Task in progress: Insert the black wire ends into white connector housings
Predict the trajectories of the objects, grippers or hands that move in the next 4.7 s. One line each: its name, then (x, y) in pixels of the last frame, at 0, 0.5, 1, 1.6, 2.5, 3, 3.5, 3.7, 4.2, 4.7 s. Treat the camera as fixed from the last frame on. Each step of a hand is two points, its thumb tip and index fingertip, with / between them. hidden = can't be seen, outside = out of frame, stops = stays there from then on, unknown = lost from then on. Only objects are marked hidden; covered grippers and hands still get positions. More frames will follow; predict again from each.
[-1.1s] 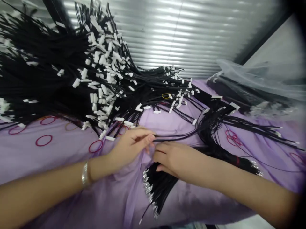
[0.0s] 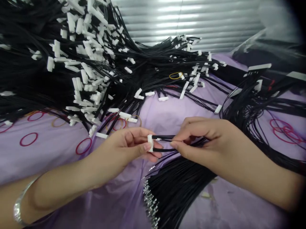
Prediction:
white connector housing with black wires: (151, 143) (151, 145) (153, 146) (154, 149) (156, 148) (150, 134) (152, 135) (151, 140) (151, 143) (152, 144)
black wire with metal terminal: (168, 141) (167, 144) (168, 147) (167, 148) (164, 146) (173, 133) hidden hidden hidden hidden
black wire with metal terminal: hidden hidden hidden hidden hidden (169, 155) (167, 156) (169, 141) (169, 141) (168, 144)
left hand: (158, 144)/(162, 141) (159, 147)/(161, 141) (158, 151)/(160, 142) (160, 155)/(169, 147) (161, 150)/(168, 153) (157, 137)/(158, 143) (156, 134)/(159, 134) (159, 140)/(161, 142) (158, 144)/(159, 142) (159, 145)/(161, 145)
right hand: (174, 144)/(175, 153) (171, 145)/(175, 156) (174, 148)/(176, 157) (170, 150)/(173, 157) (169, 144)/(168, 150) (173, 146)/(167, 138) (171, 153)/(172, 158) (172, 145)/(173, 151) stops

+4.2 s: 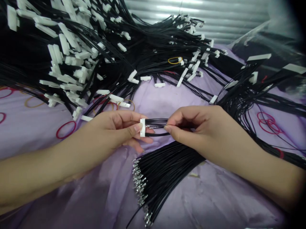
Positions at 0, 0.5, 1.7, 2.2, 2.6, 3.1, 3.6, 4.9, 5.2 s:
white connector housing with black wires: (143, 127) (144, 129) (144, 130) (145, 134) (146, 134) (147, 137) (148, 139) (143, 114) (148, 114)
black wire with metal terminal: (163, 127) (162, 129) (159, 131) (157, 134) (158, 134) (156, 136) (154, 136) hidden hidden
black wire with metal terminal: hidden hidden hidden hidden hidden hidden hidden (152, 153) (156, 146)
left hand: (151, 128)/(152, 127) (152, 130)/(154, 129) (152, 132)/(154, 132) (153, 136)/(156, 134) (153, 136)/(155, 137) (155, 138)/(159, 139) (153, 141)/(156, 141) (148, 116)/(148, 112) (153, 116)/(154, 111)
right hand: (168, 129)/(167, 135) (167, 130)/(166, 137) (165, 133)/(162, 141) (162, 135)/(160, 144) (164, 136)/(163, 143) (162, 138)/(161, 146) (157, 137)/(153, 146) (156, 155)/(151, 159) (163, 145)/(160, 154)

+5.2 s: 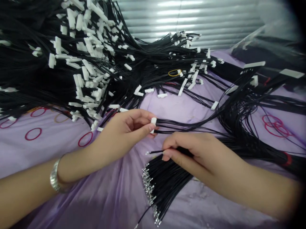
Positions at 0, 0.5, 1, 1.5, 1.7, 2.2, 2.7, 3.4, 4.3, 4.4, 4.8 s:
white connector housing with black wires: (153, 125) (150, 136) stops
black wire with metal terminal: (162, 152) (166, 144) (168, 139) (168, 140) (168, 140) (168, 140) (167, 145) (167, 143) stops
left hand: (157, 126)/(158, 121) (156, 136)/(156, 133) (154, 135)/(154, 131) (156, 135)/(156, 133) (156, 135)/(157, 131) (155, 136)/(156, 132) (156, 136)/(156, 132) (156, 137)/(158, 134) (156, 138)/(157, 135) (155, 137)/(157, 134) (154, 137)/(155, 134)
right hand: (167, 152)/(165, 159) (170, 148)/(171, 156) (177, 141)/(175, 147) (174, 142)/(176, 149) (174, 142)/(178, 150) (172, 143)/(179, 153) (171, 148)/(178, 159) (171, 144)/(171, 147) stops

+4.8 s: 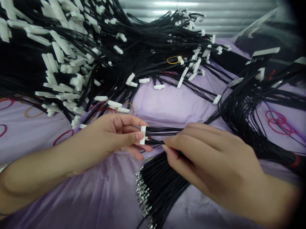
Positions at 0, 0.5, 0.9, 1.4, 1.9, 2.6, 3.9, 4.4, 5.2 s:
black wire with metal terminal: (162, 143) (162, 143) (161, 143) (161, 141) (156, 141) (153, 141) hidden hidden hidden
black wire with metal terminal: hidden hidden hidden hidden hidden hidden hidden (156, 165) (161, 146)
left hand: (149, 137)/(149, 133) (152, 137)/(150, 131) (152, 136)/(151, 131) (153, 136)/(150, 131) (153, 137)/(154, 133) (150, 140)/(151, 133) (146, 128)/(147, 125) (147, 130)/(147, 129) (147, 133)/(149, 131)
right hand: (169, 149)/(168, 151) (169, 154)/(169, 157) (170, 158)/(166, 159) (171, 149)/(169, 153) (157, 142)/(160, 148) (157, 142)/(160, 150) (163, 164)/(164, 163) (166, 169)/(161, 173) (166, 149)/(162, 156)

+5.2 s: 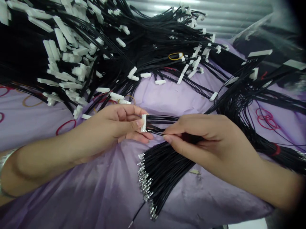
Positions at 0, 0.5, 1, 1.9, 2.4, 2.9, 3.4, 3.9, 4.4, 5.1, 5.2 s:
white connector housing with black wires: (144, 123) (144, 124) (144, 125) (144, 125) (141, 125) (144, 121) (175, 92) (159, 119) (148, 121) (151, 123) (148, 124)
black wire with metal terminal: hidden hidden hidden hidden hidden hidden hidden hidden (166, 152) (181, 155) (178, 157)
left hand: (150, 123)/(152, 121) (151, 124)/(152, 122) (150, 124)/(153, 120) (149, 124)/(151, 121) (149, 119)/(153, 119) (150, 127)/(154, 121) (177, 108)/(171, 106) (180, 123)/(165, 130) (163, 125)/(155, 134) (164, 121)/(155, 126) (162, 123)/(154, 123)
right hand: (167, 137)/(163, 143) (172, 133)/(170, 140) (169, 135)/(171, 142) (168, 133)/(168, 138) (168, 144)/(158, 141) unknown

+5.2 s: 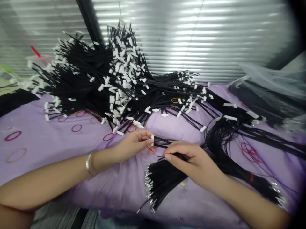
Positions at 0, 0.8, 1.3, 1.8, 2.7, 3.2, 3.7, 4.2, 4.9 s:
black wire with metal terminal: (164, 157) (165, 145) (165, 144) (165, 145) (163, 146) (161, 146) (160, 145) hidden hidden
right hand: (167, 154)/(164, 159) (168, 146)/(167, 149) (167, 144)/(168, 149) (169, 146)/(168, 148) (166, 146)/(166, 149) (164, 145)/(163, 147) (164, 146)/(163, 147) (171, 144)/(167, 145) (168, 143)/(168, 142)

